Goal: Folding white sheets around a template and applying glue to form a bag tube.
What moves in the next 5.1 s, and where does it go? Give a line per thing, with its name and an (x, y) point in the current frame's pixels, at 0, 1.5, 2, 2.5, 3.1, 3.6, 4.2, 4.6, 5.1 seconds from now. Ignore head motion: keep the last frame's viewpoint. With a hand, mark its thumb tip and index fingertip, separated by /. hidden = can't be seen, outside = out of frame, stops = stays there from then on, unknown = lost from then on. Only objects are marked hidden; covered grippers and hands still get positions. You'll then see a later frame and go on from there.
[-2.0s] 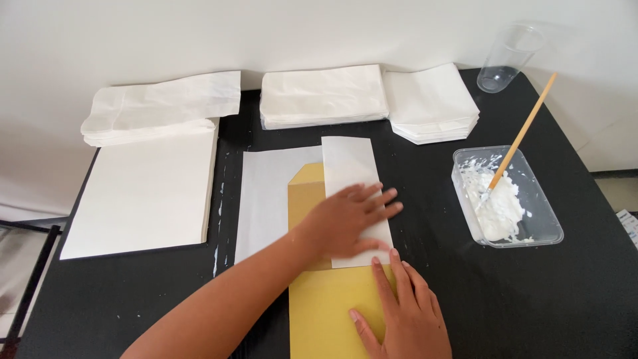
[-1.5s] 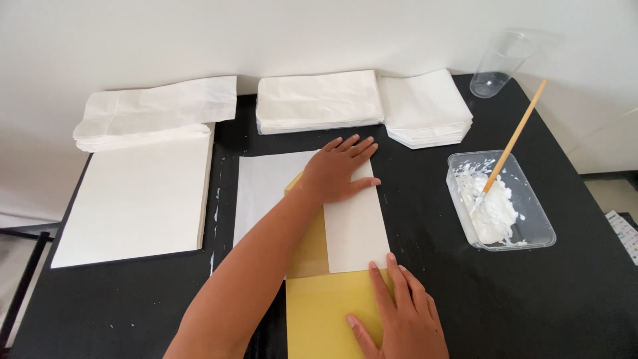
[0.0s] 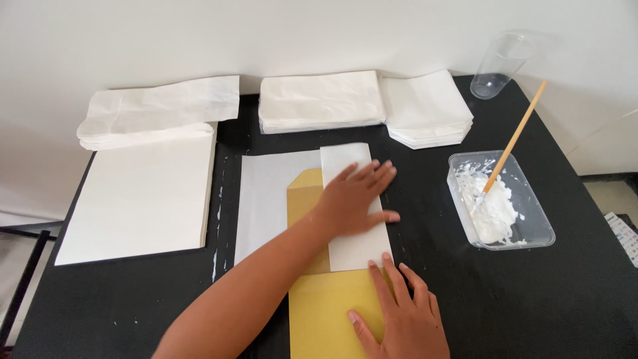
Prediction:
left hand: (398, 216)/(394, 169) (371, 187)/(364, 148) (351, 298)/(361, 260) (351, 301)/(360, 261) (324, 322)/(293, 290) (305, 316)/(267, 279) (245, 287)/(234, 285) (235, 282)/(225, 266) (250, 265)/(252, 245)
right hand: (352, 311)/(370, 263) (354, 311)/(373, 265) (352, 316)/(372, 269) (327, 211)/(320, 184) (314, 210)/(312, 177) stops

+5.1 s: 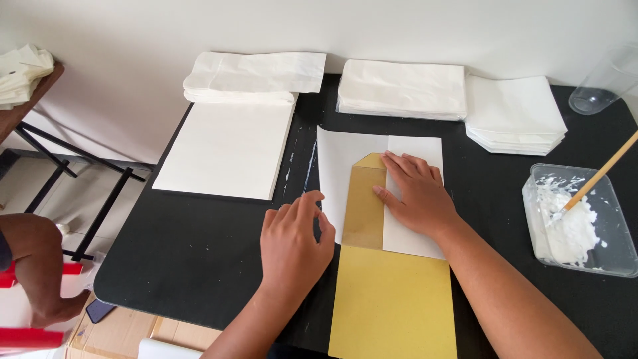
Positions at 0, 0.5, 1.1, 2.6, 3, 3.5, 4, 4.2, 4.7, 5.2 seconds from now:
white paper sheet: (383, 191) (394, 192) (397, 191) (396, 189) (396, 190) (395, 189) stops
left hand: (316, 219)/(323, 200) (368, 232)/(381, 231) (373, 238)/(394, 245) (384, 238)/(386, 199) (399, 248)/(392, 205) (394, 245)/(391, 202) (393, 244)/(389, 201) (393, 245)/(389, 201) (392, 245)/(388, 201) (393, 247)/(394, 212)
right hand: (377, 188)/(381, 161) (388, 183)/(383, 157) (405, 183)/(396, 156) (387, 184)/(392, 152) (387, 184)/(397, 145) (384, 165)/(400, 124) (381, 138)/(405, 105) (394, 126)/(413, 100) (381, 144)/(396, 110) (356, 164)/(344, 150)

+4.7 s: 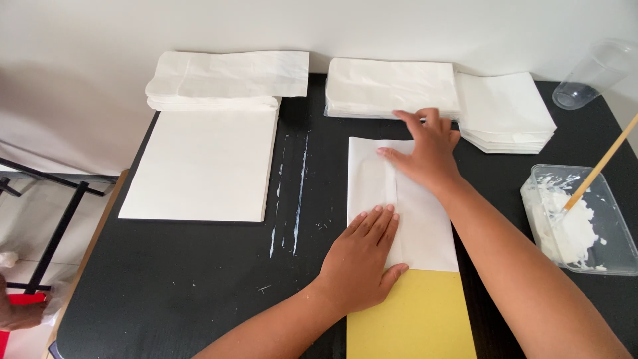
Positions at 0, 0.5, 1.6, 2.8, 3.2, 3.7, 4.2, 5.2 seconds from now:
left hand: (407, 266)/(397, 217) (407, 267)/(404, 228) (407, 286)/(411, 243) (423, 311)/(403, 253) (421, 312)/(403, 255) (417, 309)/(403, 253) (427, 330)/(402, 264) (413, 302)/(408, 251)
right hand: (380, 152)/(394, 115) (357, 177)/(341, 161) (342, 176)/(332, 148) (365, 158)/(359, 142) (342, 186)/(343, 162) (339, 145)/(341, 123) (336, 238)/(345, 203) (391, 231)/(379, 212)

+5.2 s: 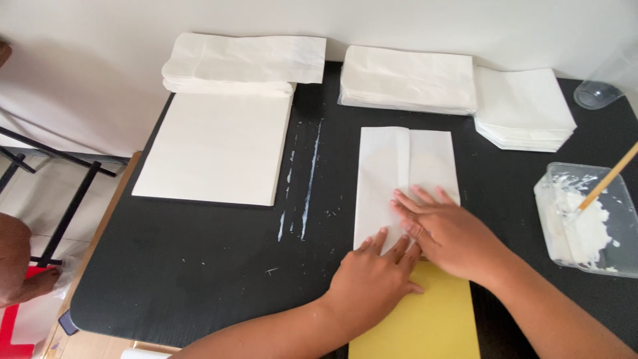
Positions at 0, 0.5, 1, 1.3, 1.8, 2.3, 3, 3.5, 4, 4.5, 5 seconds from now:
white paper sheet: (408, 190) (414, 191) (416, 192) (417, 192) (413, 193) (413, 195) (412, 192) (416, 195) (412, 196) (392, 191) (395, 192)
left hand: (418, 293)/(416, 242) (400, 263)/(400, 233) (402, 267)/(407, 235) (405, 271)/(403, 242) (398, 263)/(406, 241) (381, 232)/(372, 201) (400, 160)/(395, 127) (430, 242)/(404, 171) (375, 218)/(399, 154) (424, 257)/(408, 226) (429, 262)/(407, 236)
right hand: (401, 221)/(389, 202) (419, 224)/(405, 184) (410, 220)/(398, 180) (436, 196)/(429, 161) (408, 210)/(398, 178) (399, 223)/(391, 194) (413, 210)/(397, 184) (432, 196)/(422, 174) (423, 201)/(409, 179) (418, 214)/(409, 191) outside

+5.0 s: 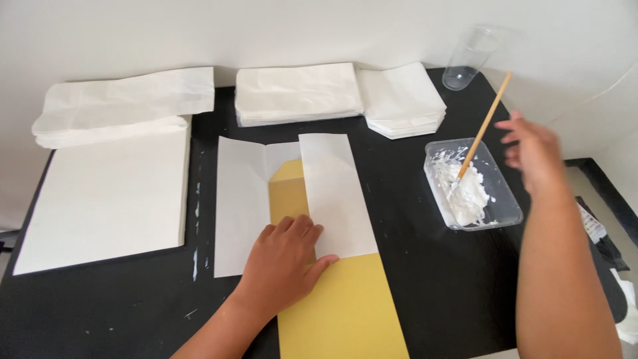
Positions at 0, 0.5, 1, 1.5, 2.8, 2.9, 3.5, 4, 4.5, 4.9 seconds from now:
wooden glue brush: (481, 133) (559, 102) (534, 105) (529, 109) (548, 124) (548, 124) (564, 136) (563, 133) (563, 135) (580, 134)
left hand: (335, 258)/(314, 238) (330, 255)/(319, 231) (328, 253)/(320, 226) (327, 254)/(320, 227) (327, 255)/(319, 229) (326, 255)/(319, 230) (327, 255)/(317, 233) (326, 255)/(317, 233) (326, 255)/(319, 225) (325, 255)/(319, 219)
right hand: (514, 113)/(498, 125) (550, 105)/(538, 109) (495, 117)/(522, 122) (522, 109)/(497, 112) (514, 125)/(518, 114) (532, 120)/(518, 122) (517, 130)/(525, 136) (512, 125)/(529, 114) (534, 115)/(537, 125) (555, 110)/(551, 127)

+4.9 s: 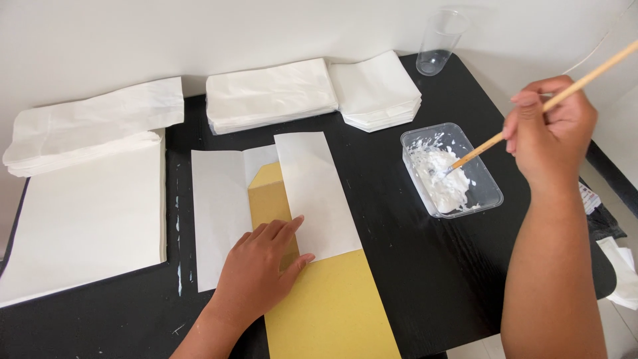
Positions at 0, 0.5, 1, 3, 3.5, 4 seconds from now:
white paper sheet: (273, 207) (270, 208) (271, 206) (263, 207) (258, 203) (261, 200)
wooden glue brush: (546, 107) (541, 114) (528, 105) hidden (344, 126) (200, 152)
left hand: (309, 257)/(300, 220) (309, 257)/(299, 220) (312, 259)/(302, 224) (331, 270)/(308, 227) (318, 268)/(277, 223) (330, 267)/(278, 221)
right hand: (521, 85)/(519, 102) (569, 81)/(554, 87) (520, 85)/(524, 94) unknown

